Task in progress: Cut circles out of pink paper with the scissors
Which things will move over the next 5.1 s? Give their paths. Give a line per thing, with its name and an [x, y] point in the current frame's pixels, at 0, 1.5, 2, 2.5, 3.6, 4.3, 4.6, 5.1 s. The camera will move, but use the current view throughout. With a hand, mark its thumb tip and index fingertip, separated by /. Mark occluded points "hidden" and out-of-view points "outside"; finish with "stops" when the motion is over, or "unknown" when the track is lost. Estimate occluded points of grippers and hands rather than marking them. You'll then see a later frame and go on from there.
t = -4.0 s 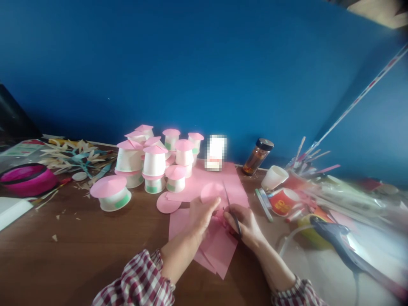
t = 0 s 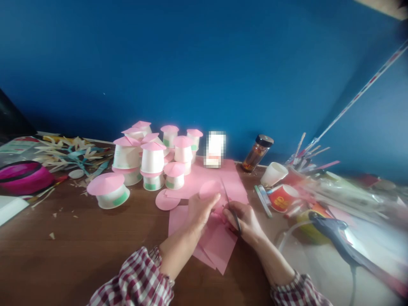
scissors: [231, 208] [231, 208] [231, 208] [231, 208] [231, 201] [228, 199] stops
pink paper circle: [210, 190] [210, 189] [209, 189] [208, 189] hidden [153, 236] [141, 228] [160, 210]
right hand: [222, 211]/[225, 215] [222, 212]/[226, 216] [221, 212]/[226, 217] [221, 212]/[226, 219] [227, 202]/[231, 201] [224, 203]/[227, 201] stops

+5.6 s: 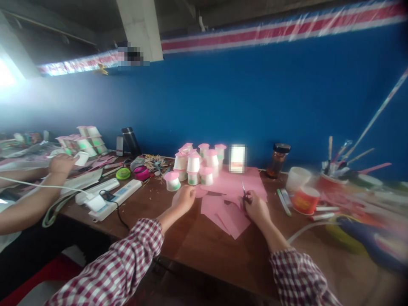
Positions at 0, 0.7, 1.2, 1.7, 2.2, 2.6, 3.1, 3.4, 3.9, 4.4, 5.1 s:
scissors: [244, 195] [252, 193] [250, 195] [250, 195] [250, 194] [250, 195] [249, 194] [249, 194] [254, 191] [254, 191] [251, 193]
small pink paper rectangle: [226, 217] [226, 217] [234, 219] [232, 217] [229, 217] [228, 219] [226, 215] [225, 205] [233, 190] [235, 189] [235, 186]
left hand: [194, 191]/[195, 193] [213, 210]/[215, 207] [226, 220]/[228, 208] [231, 227]/[232, 220] [225, 219]/[222, 211] [225, 220]/[222, 209] [226, 225]/[219, 207] [224, 216]/[219, 204] [227, 183]/[226, 184] [232, 187]/[228, 194] [231, 190]/[226, 198]
right hand: [240, 197]/[243, 196] [245, 189]/[249, 192] [244, 191]/[247, 193] [244, 192]/[247, 194] [244, 193]/[246, 194] [245, 194]/[247, 194] [244, 192]/[246, 194] [243, 193]/[247, 194] [247, 187]/[246, 188] [242, 192]/[247, 185] [239, 193]/[245, 187]

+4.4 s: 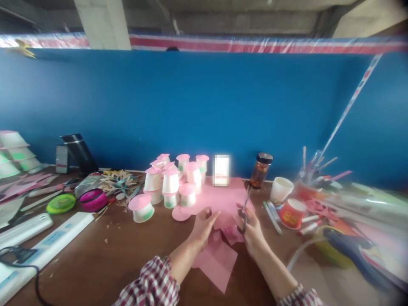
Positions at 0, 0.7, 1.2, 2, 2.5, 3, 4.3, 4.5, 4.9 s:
scissors: [245, 212] [242, 216] [238, 213] [233, 242] [230, 240] [226, 241] [237, 211] [236, 211] [233, 213]
small pink paper rectangle: [224, 212] [224, 209] [216, 207] [222, 213] [222, 213] [217, 212] [220, 209] [220, 209] [216, 207]
left hand: [220, 210]/[216, 218] [219, 214]/[214, 225] [209, 205]/[208, 209] [219, 217]/[219, 227] [217, 217]/[218, 233] [214, 215]/[218, 224] [221, 214]/[222, 217] [220, 213]/[220, 216] [216, 210]/[217, 213]
right hand: [232, 215]/[237, 204] [229, 217]/[235, 208] [230, 221]/[236, 211] [218, 241]/[224, 232] [225, 241]/[216, 233] [221, 240]/[220, 224] [230, 213]/[234, 207] [229, 215]/[233, 207] [226, 217]/[231, 209]

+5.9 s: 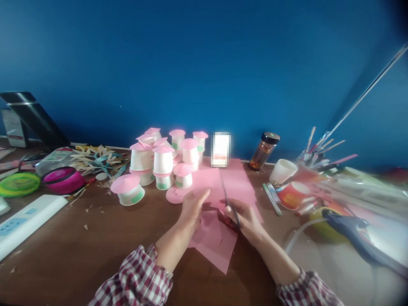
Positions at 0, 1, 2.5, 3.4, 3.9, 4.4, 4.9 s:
left hand: [210, 188]/[208, 190] [213, 190]/[213, 193] [213, 189]/[208, 192] [216, 193]/[215, 195] [216, 192]/[214, 195] [214, 191]/[213, 194] [217, 194]/[215, 198]
right hand: [226, 206]/[220, 203] [226, 206]/[221, 207] [224, 206]/[221, 206] [226, 206]/[229, 216] [226, 205]/[229, 214] [226, 206]/[226, 210] [227, 206]/[226, 207]

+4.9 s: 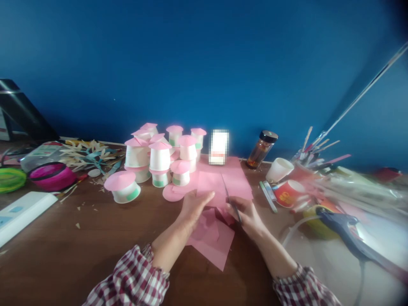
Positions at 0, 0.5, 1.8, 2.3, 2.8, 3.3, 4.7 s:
left hand: [215, 192]/[213, 196] [214, 191]/[210, 196] [217, 194]/[211, 200] [217, 194]/[211, 201] [219, 192]/[215, 204] [220, 191]/[214, 204] [213, 190]/[205, 198]

